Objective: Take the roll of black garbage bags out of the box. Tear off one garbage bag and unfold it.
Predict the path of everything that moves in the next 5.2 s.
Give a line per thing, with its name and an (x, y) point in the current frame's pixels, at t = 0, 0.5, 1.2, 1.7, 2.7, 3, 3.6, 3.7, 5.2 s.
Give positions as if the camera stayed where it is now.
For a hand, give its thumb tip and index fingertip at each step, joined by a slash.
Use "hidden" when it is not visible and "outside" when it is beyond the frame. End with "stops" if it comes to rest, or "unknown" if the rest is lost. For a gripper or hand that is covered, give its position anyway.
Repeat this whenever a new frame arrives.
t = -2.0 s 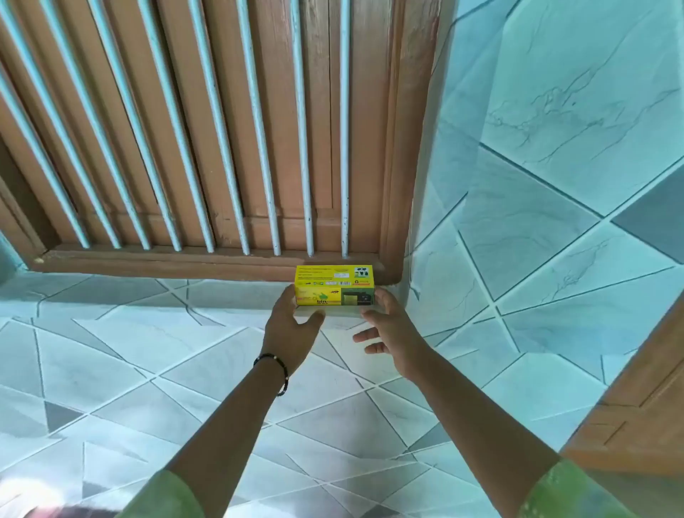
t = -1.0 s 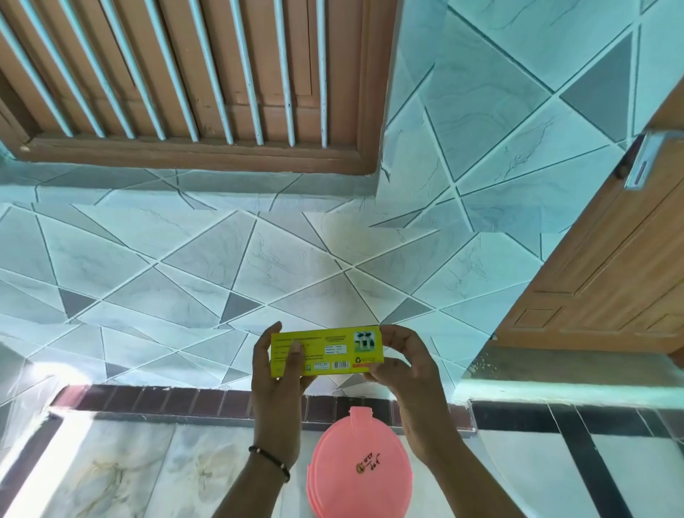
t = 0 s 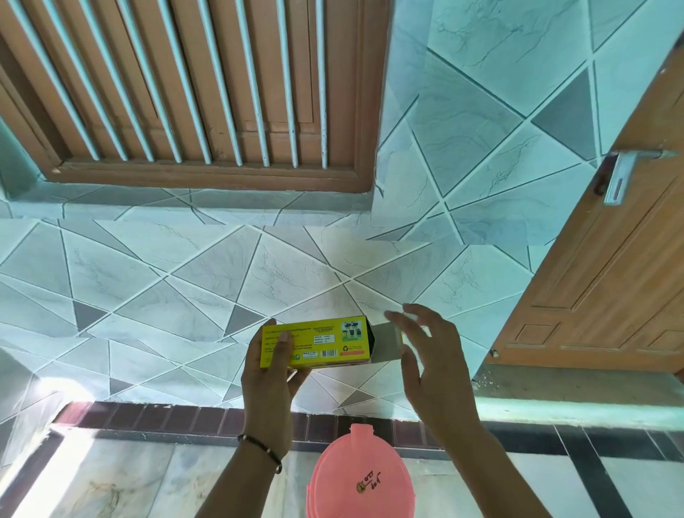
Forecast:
yellow garbage bag box: (316, 342) (324, 348) (372, 315) (287, 282) (291, 189) (284, 189) stops
roll of black garbage bags: hidden hidden hidden (388, 314) (349, 269) (342, 268) (334, 311) (339, 317) (368, 341)
left hand: (289, 334)/(280, 315) (294, 338)/(284, 318) (376, 301)/(364, 257) (264, 266)/(245, 245) (269, 171)/(251, 181) (284, 208)/(273, 212) (324, 300)/(328, 302) (320, 303)/(324, 307) (333, 334)/(335, 334)
right hand: (404, 343)/(389, 311) (387, 364)/(381, 368) (385, 362)/(378, 336) (417, 332)/(410, 320) (360, 283)/(367, 281) (347, 286)/(364, 286) (314, 322)/(325, 307) (321, 318)/(327, 312) (351, 314)/(343, 316)

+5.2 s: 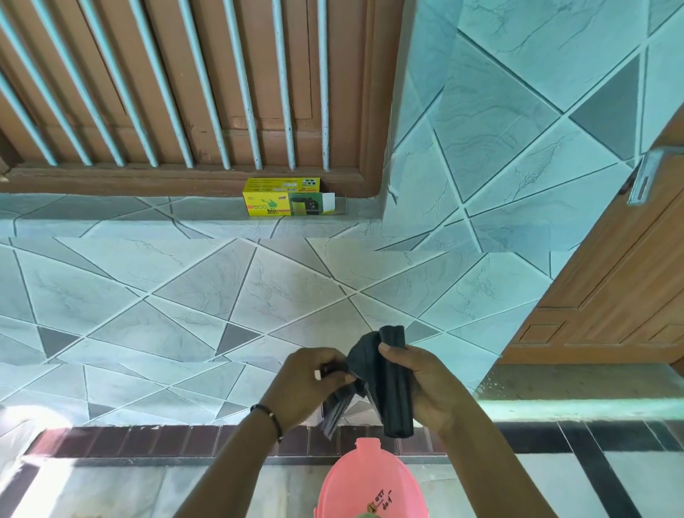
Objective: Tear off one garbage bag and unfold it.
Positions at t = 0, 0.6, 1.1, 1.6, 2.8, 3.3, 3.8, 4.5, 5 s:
roll of black garbage bags: (395, 381) (435, 387) (397, 385) (420, 375) (397, 371) (386, 378) (393, 372) (380, 369) (380, 385)
single black garbage bag: (351, 382) (339, 373) (319, 367) (341, 384) (345, 422) (328, 433) (316, 462) (324, 388) (320, 394)
left hand: (352, 372)/(356, 374) (268, 351)/(278, 351) (379, 398)/(372, 349) (297, 354)/(307, 345) (358, 383)/(359, 363) (330, 356)/(339, 358) (357, 405)/(333, 411) (340, 397)/(313, 406) (356, 408)/(337, 423)
right hand: (375, 350)/(362, 350) (411, 352)/(400, 355) (378, 348)/(372, 347) (397, 360)/(385, 360) (371, 357)/(367, 344) (352, 399)/(351, 366) (365, 394)/(369, 364) (357, 392)/(361, 363) (353, 425)/(345, 392)

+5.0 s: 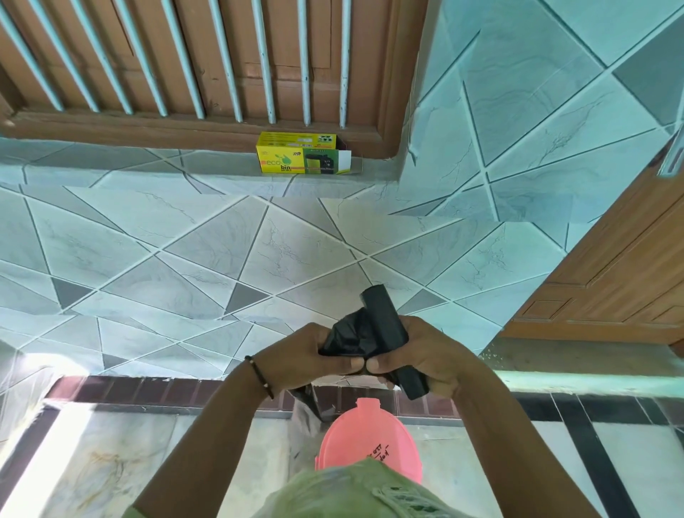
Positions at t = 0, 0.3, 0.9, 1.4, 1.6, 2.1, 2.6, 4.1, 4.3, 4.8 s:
roll of black garbage bags: (393, 341) (395, 339) (413, 331) (427, 327) (432, 335) (415, 326) (385, 337) (359, 288) (360, 291) (358, 253)
single black garbage bag: (333, 347) (327, 397) (326, 380) (311, 363) (302, 371) (355, 390) (368, 412) (308, 353) (299, 342) (293, 322)
left hand: (369, 362)/(349, 373) (363, 365)/(365, 366) (359, 339)/(325, 348) (344, 317)/(313, 332) (324, 310)/(309, 336) (357, 329)/(367, 352) (329, 304)/(340, 330) (328, 282)/(342, 281) (326, 278)/(342, 269) (339, 260)/(329, 248)
right hand: (365, 377)/(358, 346) (371, 377)/(349, 348) (379, 347)/(382, 328) (390, 343)/(393, 330) (404, 341)/(396, 336) (403, 296)/(367, 294) (361, 319)/(366, 335) (375, 279)/(373, 267) (379, 281)/(374, 273) (374, 264)/(374, 249)

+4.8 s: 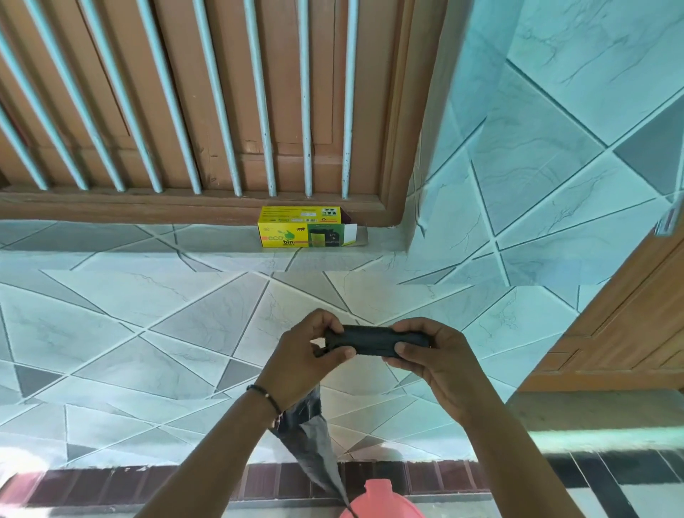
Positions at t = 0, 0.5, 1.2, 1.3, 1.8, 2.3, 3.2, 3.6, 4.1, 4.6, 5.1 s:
yellow garbage bag box: (300, 226) (303, 228) (313, 239) (319, 264) (330, 340) (338, 373) (373, 380) (383, 374) (352, 350) (332, 314) (339, 231)
roll of black garbage bags: (376, 341) (406, 322) (417, 326) (437, 313) (438, 361) (456, 394) hidden hidden hidden hidden hidden
single black garbage bag: (308, 433) (277, 360) (307, 336) (314, 356) (315, 474) outside outside (324, 510) (292, 477) (273, 441) (271, 365)
left hand: (356, 350)/(344, 336) (301, 235)/(272, 191) (298, 258)/(287, 212) (306, 283)/(297, 234) (322, 368)/(308, 321) (332, 402)/(314, 350) (371, 420)/(353, 364) (373, 405)/(356, 351) (345, 377)/(331, 326) (325, 335)/(309, 290) (318, 238)/(292, 219)
right hand: (394, 353)/(394, 335) (420, 338)/(422, 319) (441, 340)/(439, 321) (463, 328)/(463, 310) (466, 377)/(442, 362) (493, 398)/(468, 388) (450, 359)/(478, 317) (435, 356)/(422, 321) (381, 358)/(386, 301) (330, 326)/(364, 267) (354, 242)/(368, 218)

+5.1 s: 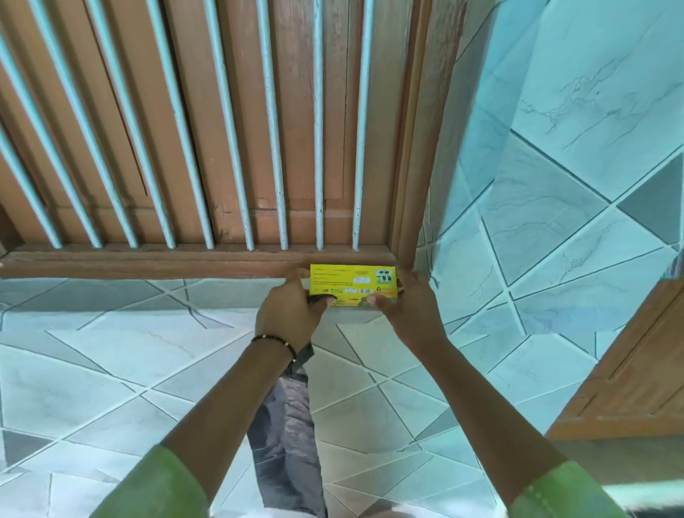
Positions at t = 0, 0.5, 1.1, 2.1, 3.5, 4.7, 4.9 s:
single black garbage bag: (286, 433) (323, 394) (402, 441) outside hidden outside outside
left hand: (332, 293)/(306, 274) (332, 298)/(307, 266) (425, 429)/(383, 396) outside outside outside outside
right hand: (368, 296)/(381, 271) (378, 305)/(395, 262) (424, 487)/(408, 483) outside unknown

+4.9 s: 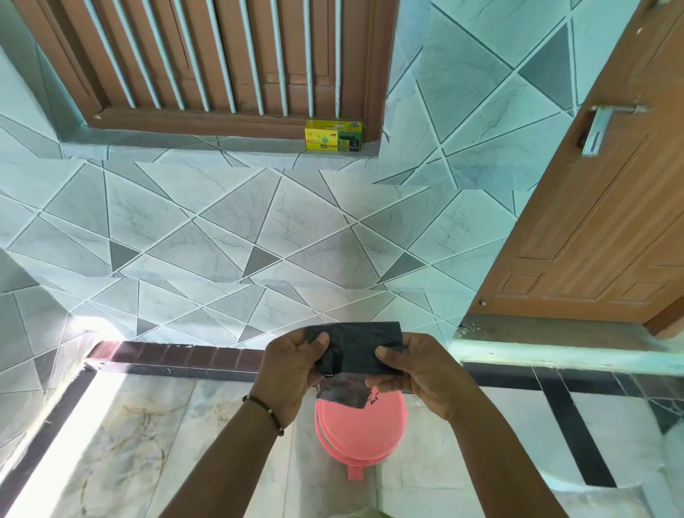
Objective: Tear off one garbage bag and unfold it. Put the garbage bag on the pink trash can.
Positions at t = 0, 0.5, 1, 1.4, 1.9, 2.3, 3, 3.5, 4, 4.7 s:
single black garbage bag: (355, 355) (348, 359) (385, 379) (373, 362) (350, 347) (360, 349) (366, 336) (377, 354) (391, 384) (383, 387)
left hand: (327, 337)/(336, 332) (332, 312)/(342, 329) (369, 346)/(362, 326) (298, 312)/(317, 314) (339, 325)/(335, 327) (351, 334)/(355, 324) (321, 322)/(324, 317) (303, 310)/(295, 328) (348, 337)/(382, 358) (325, 287)/(333, 285)
right hand: (373, 351)/(365, 346) (370, 330)/(353, 342) (381, 314)/(379, 345) (374, 332)/(386, 360) (342, 350)/(353, 353) (362, 344)/(369, 351) (407, 326)/(407, 332) (447, 312)/(437, 312) (435, 311)/(436, 317) (395, 320)/(398, 331)

